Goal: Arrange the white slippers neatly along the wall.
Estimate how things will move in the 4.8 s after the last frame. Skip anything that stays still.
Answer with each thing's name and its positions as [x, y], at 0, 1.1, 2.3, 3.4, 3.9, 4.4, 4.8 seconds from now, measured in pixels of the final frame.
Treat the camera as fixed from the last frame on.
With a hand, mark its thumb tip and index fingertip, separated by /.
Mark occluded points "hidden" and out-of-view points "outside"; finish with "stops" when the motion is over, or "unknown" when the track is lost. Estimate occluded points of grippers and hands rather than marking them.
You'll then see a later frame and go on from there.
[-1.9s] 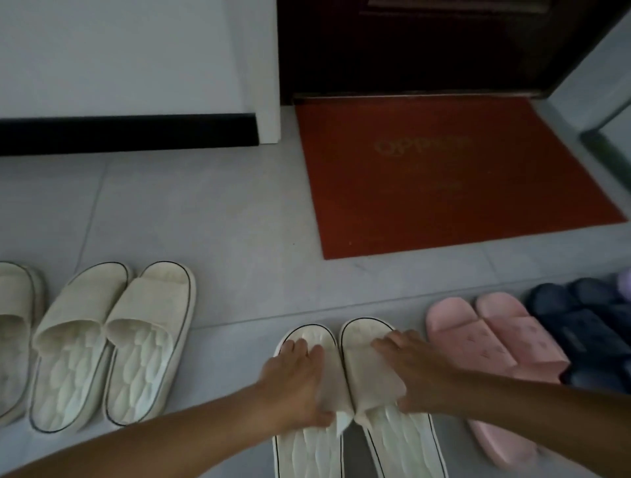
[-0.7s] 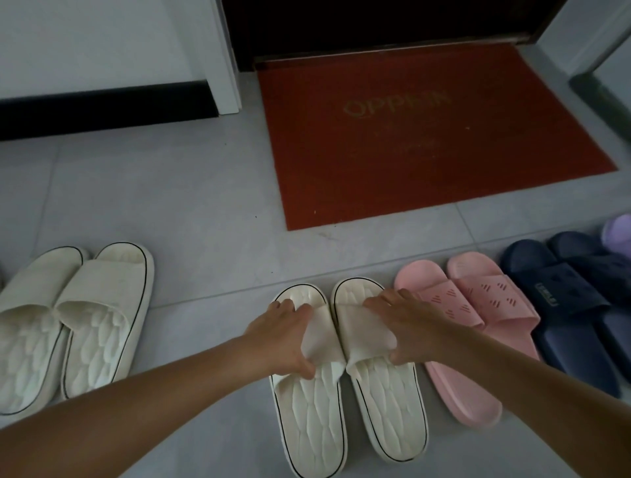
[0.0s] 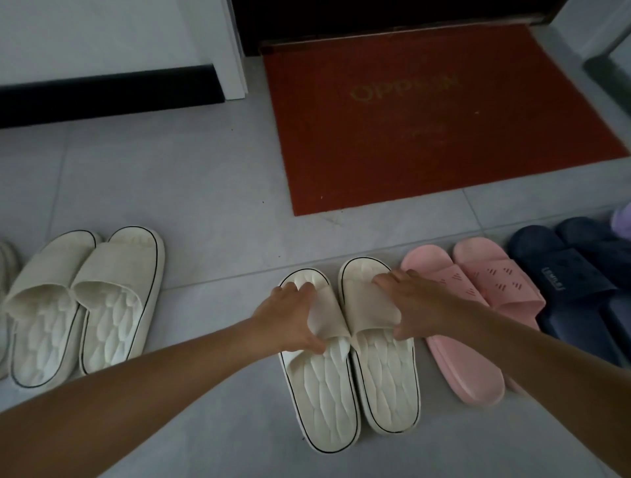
white slipper with black trim: [319, 359] [314, 362] [304, 359] stops
white slipper with black trim: [380, 344] [383, 348] [345, 311] stops
white slipper with black trim: [49, 307] [49, 307] [53, 313] [170, 390] stops
white slipper with black trim: [119, 299] [119, 299] [116, 306] [238, 387] [238, 378] [237, 377] [237, 368]
left hand: [324, 347]/[310, 298] [320, 352]/[311, 304] [61, 303]/[66, 246] [182, 377]/[184, 323] [191, 374]/[185, 327] [195, 374]/[187, 328] [126, 365]/[127, 299]
right hand: [391, 332]/[373, 283] [391, 336]/[370, 284] [122, 299]/[125, 247] [247, 365]/[237, 316] [249, 357]/[238, 309] [244, 358]/[234, 309] [115, 376]/[132, 293]

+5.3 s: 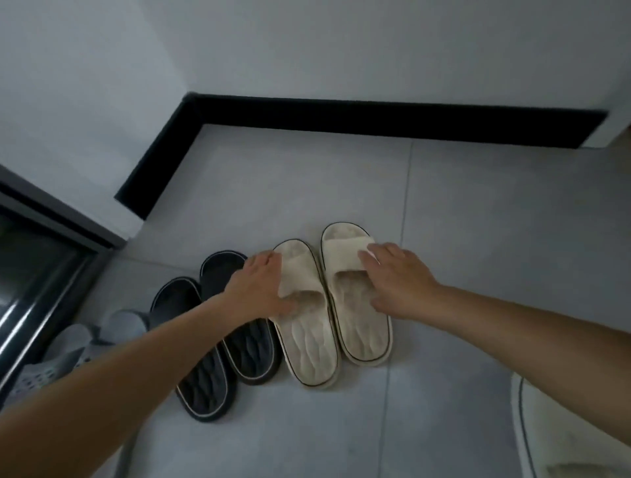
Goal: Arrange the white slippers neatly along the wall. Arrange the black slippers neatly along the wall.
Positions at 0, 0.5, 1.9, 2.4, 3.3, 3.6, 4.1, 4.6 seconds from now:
off-white slipper with black trim: [304, 311] [338, 362] [389, 430] [390, 431] [369, 422] stops
off-white slipper with black trim: [356, 293] [405, 361] [468, 450] [471, 452] [465, 433] stops
black slipper with white trim: [192, 350] [192, 350] [192, 350] [192, 350] [193, 348] [211, 368] [243, 383] [242, 383]
black slipper with white trim: [240, 317] [240, 317] [240, 317] [240, 317] [247, 318] [283, 366] [309, 398] [309, 394]
left hand: [300, 300]/[279, 256] [348, 349]/[352, 296] [393, 414]/[402, 351] [403, 422]/[403, 353] [187, 333]/[178, 295] [218, 347]/[228, 296] [246, 364]/[264, 308] [267, 373]/[273, 306]
right hand: [373, 294]/[359, 248] [406, 339]/[403, 293] [466, 430]/[470, 365] [455, 440]/[457, 361] [232, 308]/[219, 263] [264, 346]/[278, 300] [291, 381]/[308, 322] [294, 381]/[313, 316]

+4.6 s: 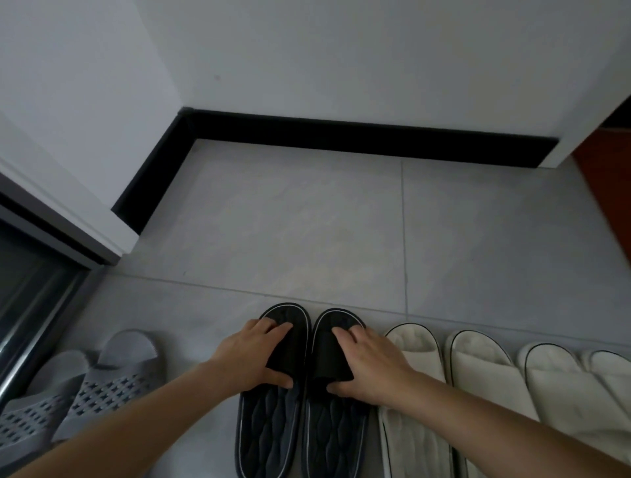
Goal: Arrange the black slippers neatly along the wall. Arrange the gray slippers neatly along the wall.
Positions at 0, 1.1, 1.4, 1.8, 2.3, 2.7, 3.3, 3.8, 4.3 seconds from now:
black slipper with white trim: [336, 399] [336, 401] [336, 400] [333, 400] [333, 402] [332, 405] [335, 383] stops
gray perforated slipper: [35, 419] [35, 419] [35, 419] [35, 419] [35, 419] [35, 419] [35, 419] [35, 419] [14, 474]
gray perforated slipper: [113, 399] [113, 399] [113, 399] [113, 399] [113, 399] [113, 399] [113, 399] [113, 399] [95, 444]
left hand: [294, 383]/[291, 316] [308, 388]/[291, 315] [310, 386]/[292, 317] [304, 386]/[294, 318] [305, 384]/[294, 314] [311, 384]/[295, 318] [314, 384]/[296, 316] [180, 393]/[157, 321] [54, 445]/[71, 378]
right hand: [325, 386]/[333, 322] [325, 393]/[335, 323] [323, 393]/[334, 322] [322, 391]/[334, 321] [323, 393]/[333, 322] [319, 400]/[332, 324] [396, 419]/[384, 335] [232, 408]/[240, 335] [116, 434]/[125, 358]

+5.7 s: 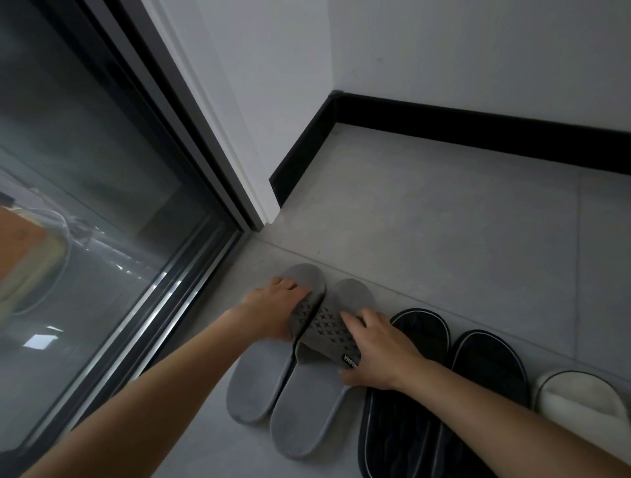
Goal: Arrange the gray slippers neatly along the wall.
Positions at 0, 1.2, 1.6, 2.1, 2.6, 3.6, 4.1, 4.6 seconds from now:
gray perforated slipper: [274, 343] [297, 317] hidden hidden hidden hidden hidden hidden
gray perforated slipper: [321, 368] [364, 338] [364, 338] hidden hidden hidden hidden hidden
left hand: [300, 335]/[311, 288] [441, 423]/[460, 332] outside/[611, 392] outside/[591, 422] outside outside outside outside
right hand: [337, 374]/[340, 307] [492, 446]/[502, 350] outside outside outside unknown

